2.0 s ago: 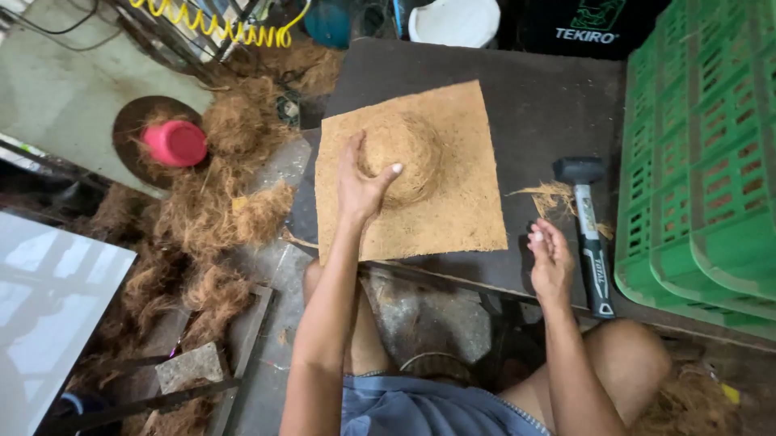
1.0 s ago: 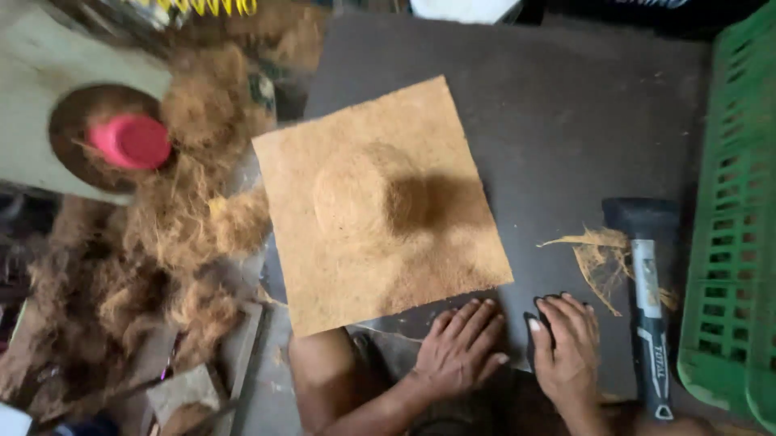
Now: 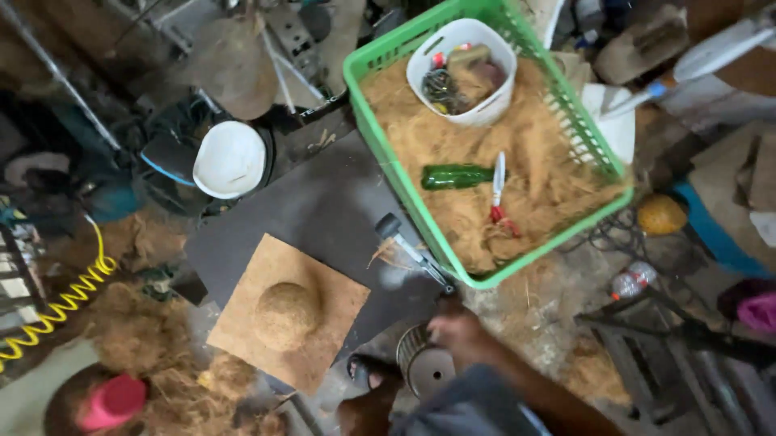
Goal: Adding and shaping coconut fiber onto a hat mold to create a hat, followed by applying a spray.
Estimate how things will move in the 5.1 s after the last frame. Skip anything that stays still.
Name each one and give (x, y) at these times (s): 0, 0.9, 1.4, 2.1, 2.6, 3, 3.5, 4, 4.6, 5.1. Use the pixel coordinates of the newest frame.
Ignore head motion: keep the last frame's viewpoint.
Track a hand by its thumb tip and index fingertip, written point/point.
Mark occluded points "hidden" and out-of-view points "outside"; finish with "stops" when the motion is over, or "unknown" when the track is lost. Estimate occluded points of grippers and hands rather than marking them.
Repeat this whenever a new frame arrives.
square coconut fiber hat form with dome: (289, 314) (289, 314) (289, 314) (289, 314) (289, 314) (289, 314) (289, 314) (289, 314) (289, 314) (280, 327)
clump of loose coconut fiber: (560, 188) (560, 188) (608, 261) (496, 141) (393, 192) (274, 321) outside outside (361, 302) (395, 312)
left hand: outside/(384, 434) (472, 340)/(457, 306) (593, 272)/(589, 259) (504, 147)/(498, 144) (359, 220)/(359, 214) (250, 380)/(249, 376) outside outside outside (252, 367)/(230, 376)
right hand: (432, 335)/(428, 327) (603, 229)/(607, 231) (630, 277)/(633, 267) (570, 258)/(577, 269) (467, 219)/(467, 186) (269, 366)/(275, 340) outside outside (315, 322)/(316, 319) (348, 317)/(346, 317)

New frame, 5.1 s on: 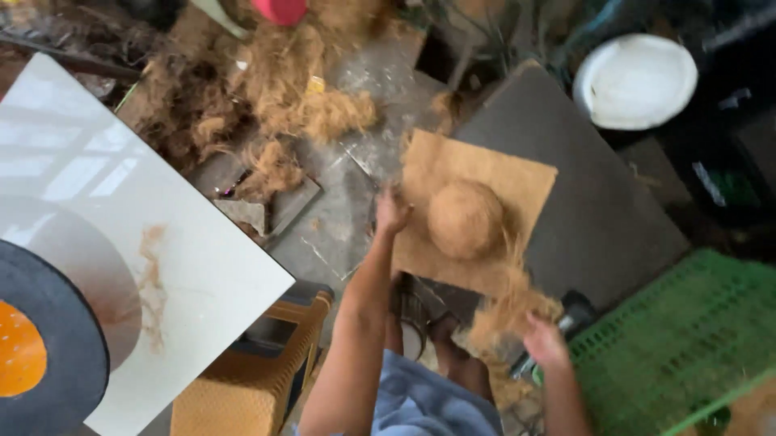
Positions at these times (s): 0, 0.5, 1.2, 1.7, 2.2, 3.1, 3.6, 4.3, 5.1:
square coconut fiber hat form with dome: (468, 216) (420, 230) outside outside stops
clump of loose coconut fiber: (507, 317) (514, 293) (355, 220) (238, 223) (243, 253) (253, 264) (182, 282) (215, 305) (215, 305)
left hand: (415, 202)/(391, 174) (377, 241)/(383, 229) (53, 396)/(55, 395) (96, 386)/(104, 366) (127, 342)/(120, 340) (142, 335)/(125, 347) outside outside outside
right hand: (528, 312)/(522, 305) (516, 314)/(502, 304) (275, 293)/(265, 283) (81, 306)/(77, 293) (121, 313)/(121, 308) outside outside outside outside

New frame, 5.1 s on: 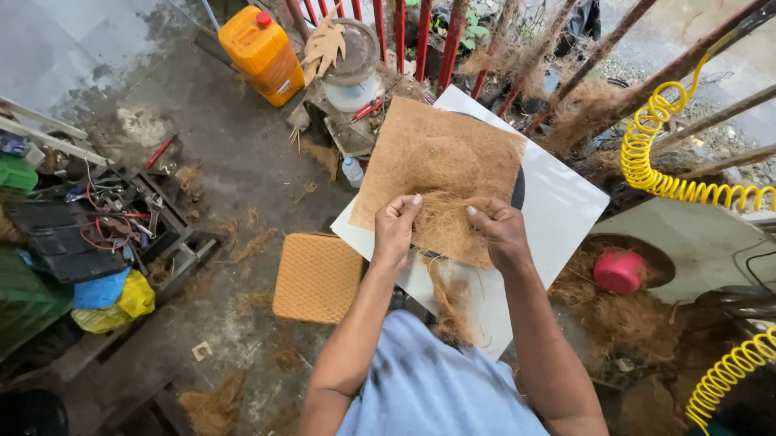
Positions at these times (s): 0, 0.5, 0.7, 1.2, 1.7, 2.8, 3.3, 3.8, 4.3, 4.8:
thin web of coconut fiber: (445, 220) (442, 218) (443, 215) (432, 214) (429, 216) (490, 219) (458, 209) (454, 214) (455, 206) (454, 198)
left hand: (417, 200)/(421, 201) (409, 208)/(404, 193) (424, 211)/(424, 202) (413, 199)/(413, 194) (396, 195)/(394, 193) (470, 224)/(469, 220) (439, 192)/(436, 186) (446, 215)/(434, 201) (442, 211)/(431, 190) (446, 194)/(438, 184)
right hand: (467, 209)/(466, 200) (479, 199)/(476, 192) (467, 200)/(464, 190) (438, 223)/(443, 213) (454, 226)/(464, 218) (500, 225)/(515, 215) (479, 202)/(481, 203) (467, 226)/(474, 225) (472, 207)/(472, 201) (467, 191)/(472, 178)

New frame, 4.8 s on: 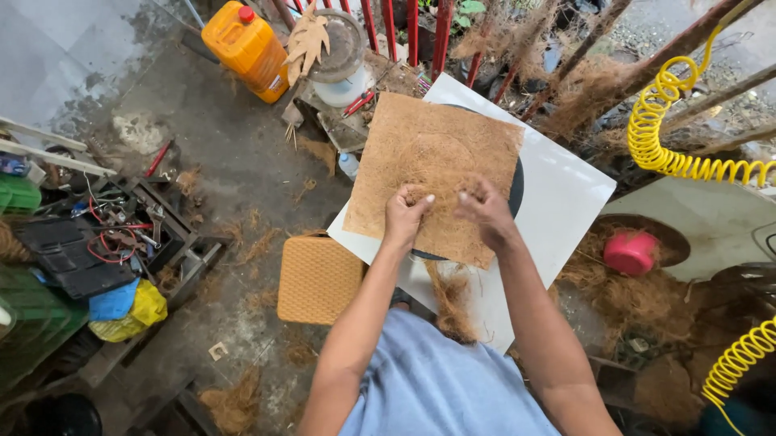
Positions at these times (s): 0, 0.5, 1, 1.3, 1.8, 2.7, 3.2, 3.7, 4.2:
thin web of coconut fiber: (443, 200) (439, 199) (440, 188) (443, 188) (436, 183) (443, 179) (441, 185) (438, 184) (450, 180)
left hand: (434, 197)/(425, 186) (433, 190)/(424, 189) (429, 173)/(409, 156) (431, 176)/(432, 175) (403, 161)/(382, 148) (428, 168)/(428, 165) (427, 164)/(419, 157) (419, 181)/(401, 159) (457, 182)/(451, 148)
right hand: (455, 193)/(461, 176) (445, 193)/(447, 188) (462, 188)/(459, 182) (452, 188)/(455, 178) (470, 174)/(471, 170) (462, 159)/(461, 158) (451, 177)/(455, 162) (453, 174)/(464, 160) (472, 172)/(472, 177)

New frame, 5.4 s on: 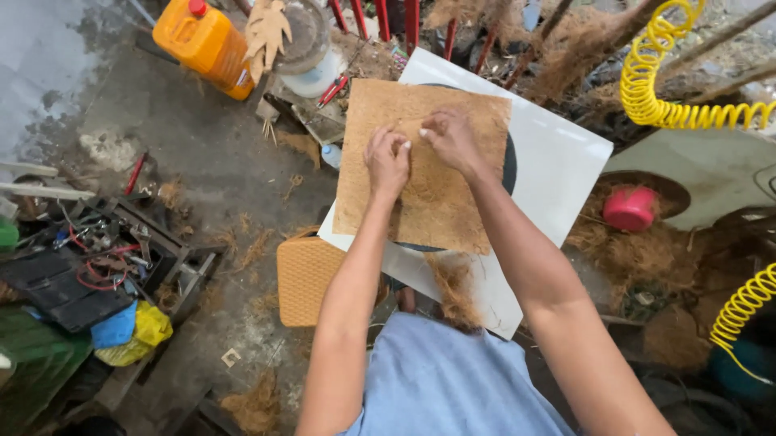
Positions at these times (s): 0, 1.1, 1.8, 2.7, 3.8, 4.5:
clump of loose coconut fiber: (453, 293) (454, 283) (506, 319) (541, 296) (527, 281) (511, 272)
left hand: (409, 143)/(406, 140) (426, 283)/(426, 275) (502, 315)/(501, 313) (522, 287)/(522, 285) (534, 301)/(522, 287) (502, 245)/(499, 238)
right hand: (422, 132)/(422, 123) (468, 305)/(477, 284) (504, 331)/(503, 325) (570, 273)/(570, 259) (550, 244)/(553, 240) (540, 220)/(544, 205)

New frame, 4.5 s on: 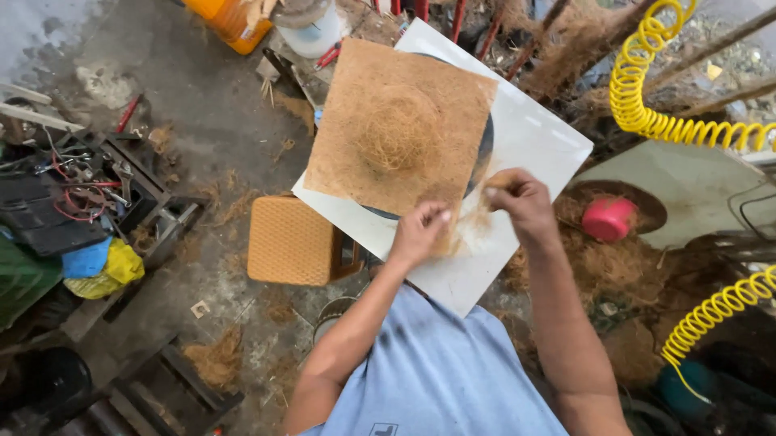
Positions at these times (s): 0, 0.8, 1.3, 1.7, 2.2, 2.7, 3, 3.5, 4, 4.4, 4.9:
clump of loose coconut fiber: (451, 240) (412, 246) stops
small wisp of coconut fiber: (483, 200) (422, 185) (415, 189) (404, 182) (404, 186) (356, 180) (341, 206) (403, 185) (393, 181) (398, 197) (469, 197)
left hand: (448, 214)/(448, 208) (410, 195)/(401, 181) (410, 184)/(410, 179) (395, 174)/(397, 170) (395, 179)/(396, 178) (341, 164)/(344, 166) (333, 198)/(336, 201) (389, 190)/(383, 178) (386, 190)/(369, 159) (378, 218)/(378, 198) (350, 197)/(342, 198)
right hand: (485, 192)/(492, 178) (438, 181)/(438, 179) (417, 189)/(416, 184) (404, 195)/(405, 181) (404, 198)/(406, 189) (423, 240)/(427, 237) (486, 226)/(486, 213) (414, 173)/(420, 163) (396, 185)/(400, 171) (417, 182)/(425, 169) (470, 188)/(475, 179)

